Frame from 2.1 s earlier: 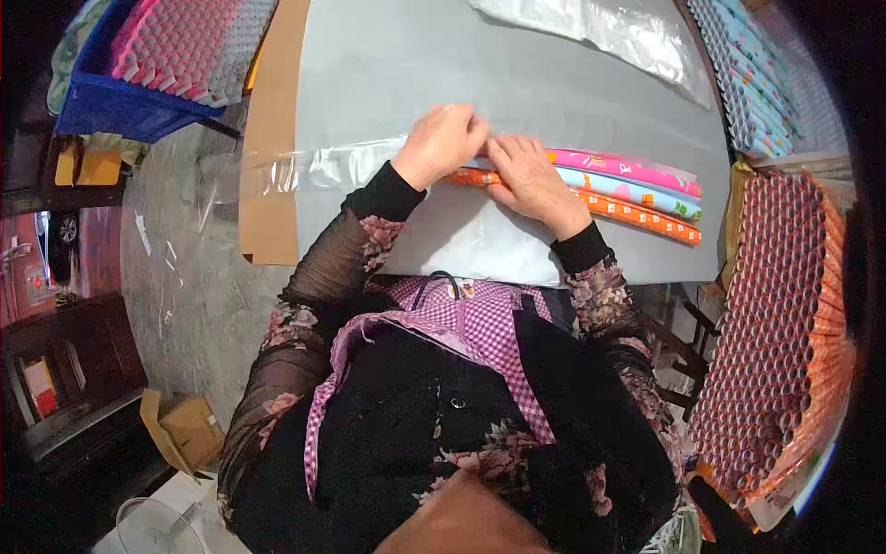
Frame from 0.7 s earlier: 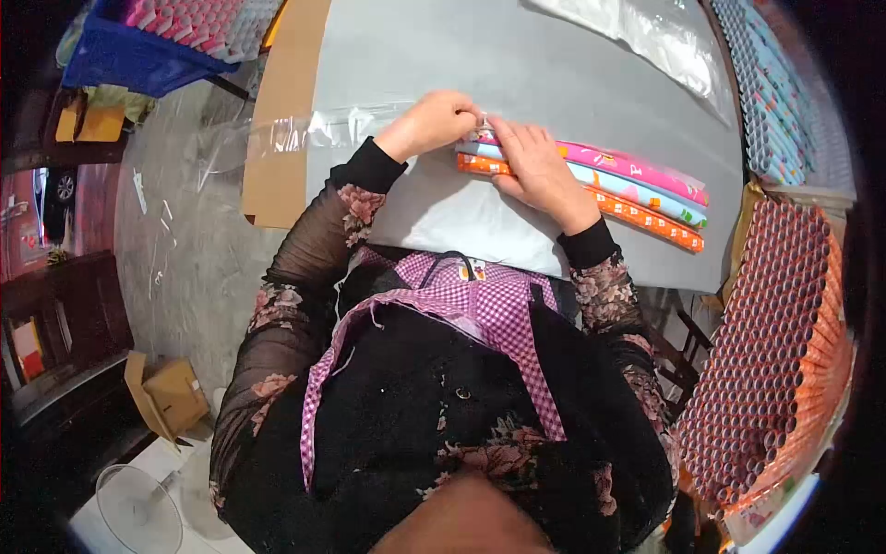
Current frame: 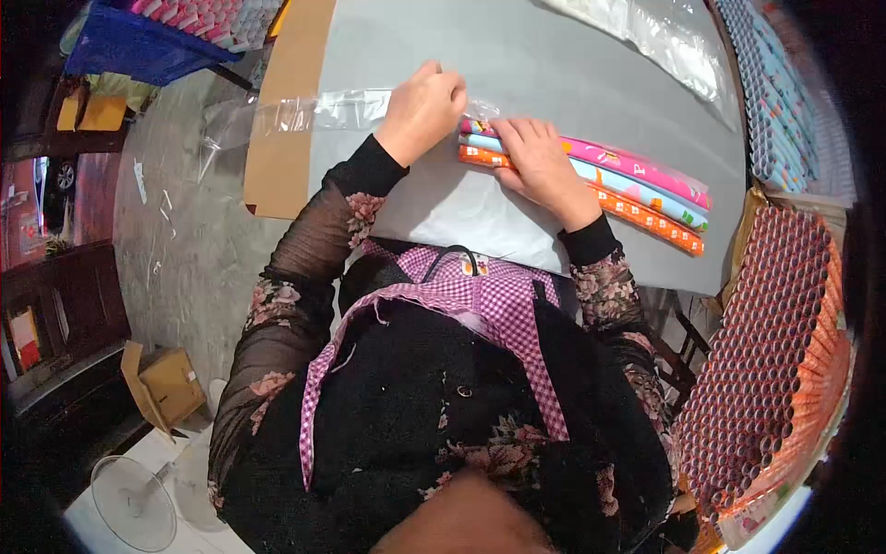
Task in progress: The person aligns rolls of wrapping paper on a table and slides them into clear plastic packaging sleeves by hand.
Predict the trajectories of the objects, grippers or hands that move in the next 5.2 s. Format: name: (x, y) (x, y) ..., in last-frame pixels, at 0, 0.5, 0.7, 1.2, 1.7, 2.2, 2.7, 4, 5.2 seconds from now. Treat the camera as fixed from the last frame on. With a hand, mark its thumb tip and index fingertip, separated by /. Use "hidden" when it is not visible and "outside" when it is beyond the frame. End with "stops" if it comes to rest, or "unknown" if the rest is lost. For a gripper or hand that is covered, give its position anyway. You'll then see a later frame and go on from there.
bundle of pink, blue and orange wrapping paper rolls: (588, 173) (593, 175) (592, 175) (589, 174) (586, 169) (592, 171) (596, 172) (604, 177) (607, 179)
clear plastic sleeve: (339, 108) (350, 104) (353, 98) (344, 96) (336, 96) (341, 101) (339, 115) (355, 122) (378, 134)
left hand: (460, 92)/(456, 92) (473, 99)/(459, 98) (456, 93)/(453, 85) (444, 87)/(439, 85) (450, 112)/(445, 107) (457, 118)/(457, 112) (469, 131)/(464, 126) (473, 136)/(476, 131) (496, 160)/(500, 114)
right hand: (505, 169)/(495, 123) (506, 167)/(496, 122) (506, 166)/(499, 121) (506, 169)/(495, 113) (505, 161)/(495, 112) (508, 158)/(499, 117) (510, 156)/(501, 112) (512, 153)/(507, 116) (505, 166)/(510, 109)

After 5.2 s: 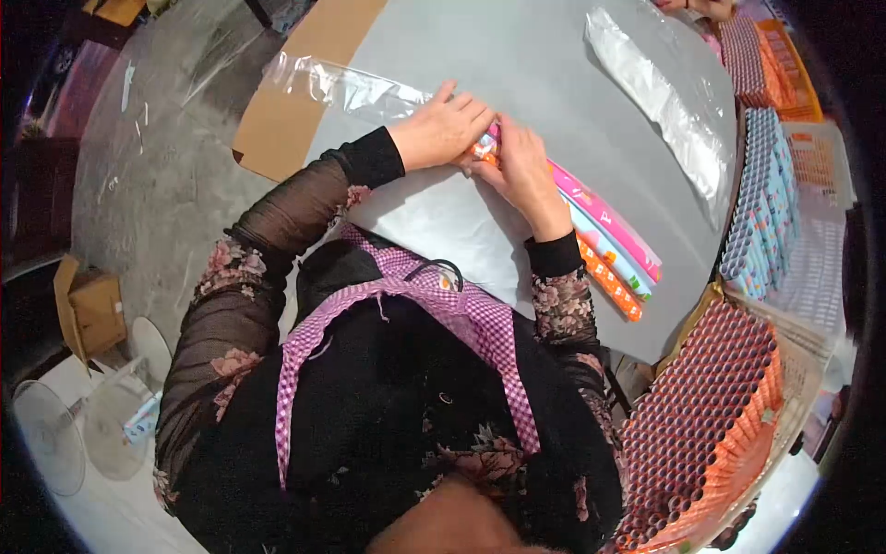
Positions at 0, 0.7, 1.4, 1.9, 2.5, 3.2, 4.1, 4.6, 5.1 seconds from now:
bundle of pink, blue and orange wrapping paper rolls: (572, 211) (554, 205) (506, 174) (528, 175) (503, 140) (502, 154) (510, 151) (502, 143) (494, 143)
clear plastic sleeve: (363, 91) (367, 112) (377, 116) (432, 105) (418, 71) (431, 89) (491, 134) (502, 143) (499, 147)
left hand: (467, 157)/(488, 114) (482, 203)/(506, 157) (508, 227)/(528, 188) (559, 257)/(577, 221) (519, 227)/(569, 172) (521, 237)/(558, 192) (573, 269)/(612, 234) (522, 222)/(568, 169) (540, 232)/(576, 181)
right hand: (473, 164)/(499, 111) (571, 248)/(587, 201) (582, 282)/(612, 232) (595, 285)/(620, 251) (571, 244)/(597, 206) (631, 292)/(612, 265) (590, 253)/(583, 240) (601, 242)/(592, 224) (603, 245)/(598, 227)

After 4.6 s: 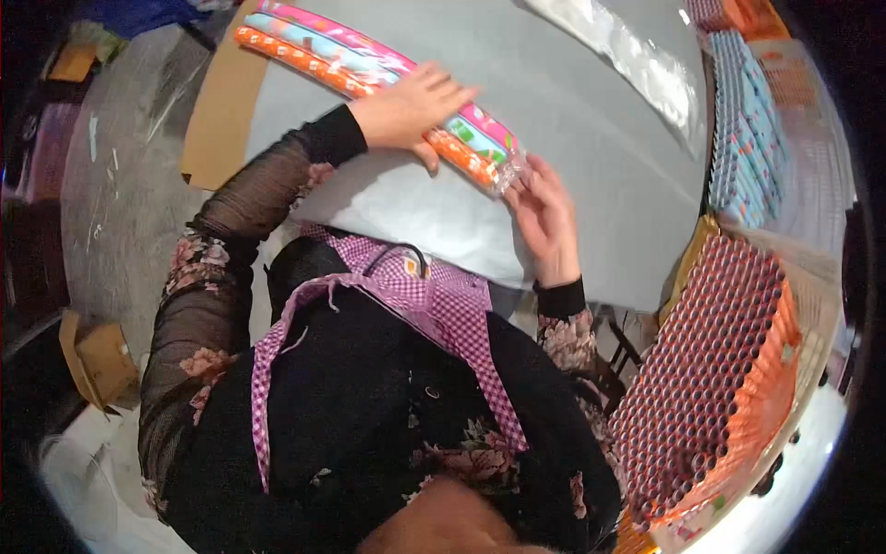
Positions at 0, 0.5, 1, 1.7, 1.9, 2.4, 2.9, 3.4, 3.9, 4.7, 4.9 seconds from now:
clear plastic sleeve: (383, 78) (389, 87) (393, 92) (413, 103) (419, 100) (409, 98) (382, 96) (381, 95) (384, 91) stops
left hand: (429, 167)/(473, 91) (454, 175)/(484, 102) (449, 174)/(481, 98) (451, 176)/(484, 99) (456, 176)/(487, 100) (449, 182)/(483, 109) (450, 183)/(486, 113) (449, 181)/(483, 113) (453, 178)/(480, 110) (457, 172)/(487, 103) (459, 173)/(486, 103)
right hand: (536, 174)/(524, 156) (538, 176)/(534, 159) (544, 176)/(548, 165) (613, 230)/(611, 221) (565, 218)/(557, 207) (529, 183)/(515, 173) (525, 157)/(519, 168) (526, 162)/(526, 168) (533, 149)/(535, 164) (528, 158)/(519, 169) (525, 156)/(528, 168)

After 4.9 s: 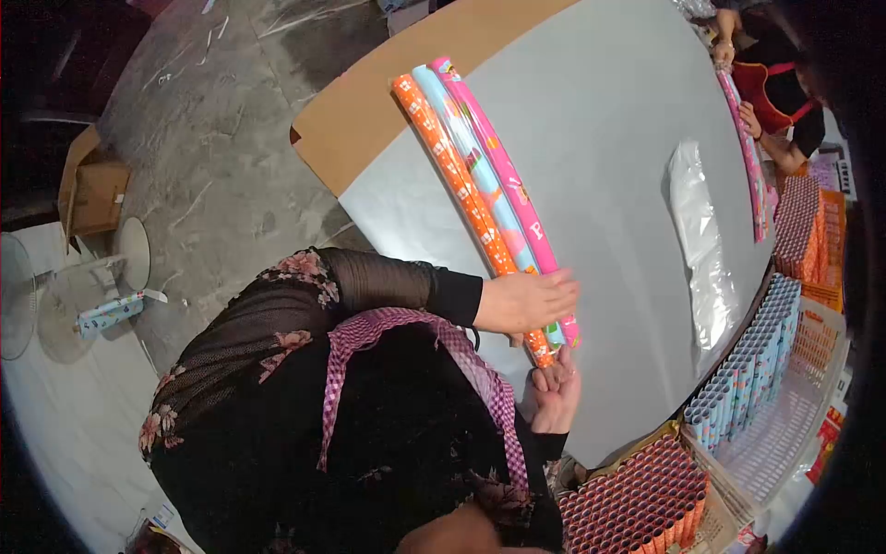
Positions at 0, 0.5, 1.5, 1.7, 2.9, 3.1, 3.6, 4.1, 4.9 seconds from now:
bundle of pink, blue and orange wrapping paper rolls: (498, 208) (503, 209) (497, 213) (498, 212) (499, 219) (499, 216) (500, 219) (507, 225) (514, 231)
clear plastic sleeve: (503, 216) (507, 217) (500, 220) (502, 220) (503, 225) (503, 223) (505, 227) (511, 234) (524, 247)
right hand: (570, 346)/(566, 359) (557, 364)/(554, 356) (554, 360)/(548, 357) (555, 361)/(547, 355) (567, 352)/(560, 353) (564, 351)/(563, 363) (574, 348)/(563, 348) (577, 340)/(573, 337) (562, 376)/(607, 357)

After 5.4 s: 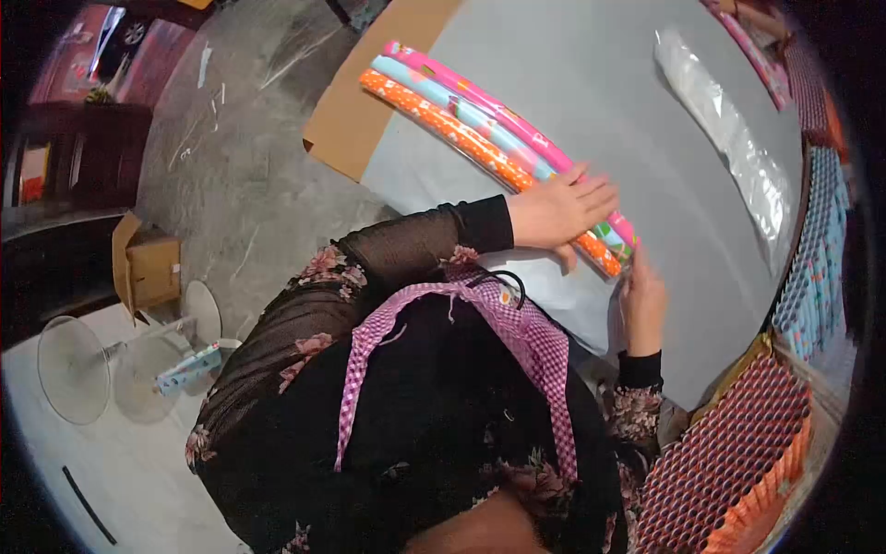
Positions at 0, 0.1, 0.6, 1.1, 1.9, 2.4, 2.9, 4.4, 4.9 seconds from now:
clear plastic sleeve: (518, 151) (517, 147) (526, 156) (547, 166) (509, 145) (509, 143) (511, 142) (524, 147) (520, 142)
left hand: (563, 265)/(610, 199) (555, 259)/(605, 190) (493, 189)/(529, 104) (499, 187)/(531, 105) (500, 188)/(523, 104) (505, 184)/(523, 107) (500, 185)/(522, 108) (501, 183)/(522, 100) (422, 147)/(444, 63)
right hand: (630, 272)/(635, 237) (630, 267)/(638, 233) (651, 278)/(652, 236) (705, 299)/(717, 280) (641, 241)/(643, 258) (644, 237)/(643, 249) (652, 227)/(654, 242) (624, 261)/(660, 212) (647, 249)/(650, 209)

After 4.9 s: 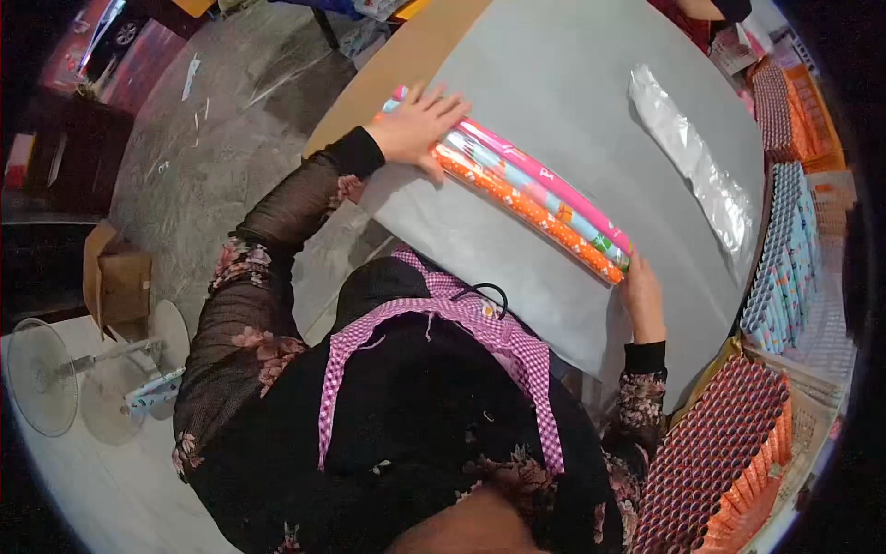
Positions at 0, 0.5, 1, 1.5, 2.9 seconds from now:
left hand: (436, 182)/(465, 105) (400, 110)/(407, 74) (408, 151)/(422, 88) (407, 158)/(427, 95) (403, 168)/(425, 103)
right hand: (628, 275)/(631, 242) (640, 276)/(649, 253) (628, 271)/(624, 277) (627, 261)/(630, 272) (614, 264)/(653, 229)

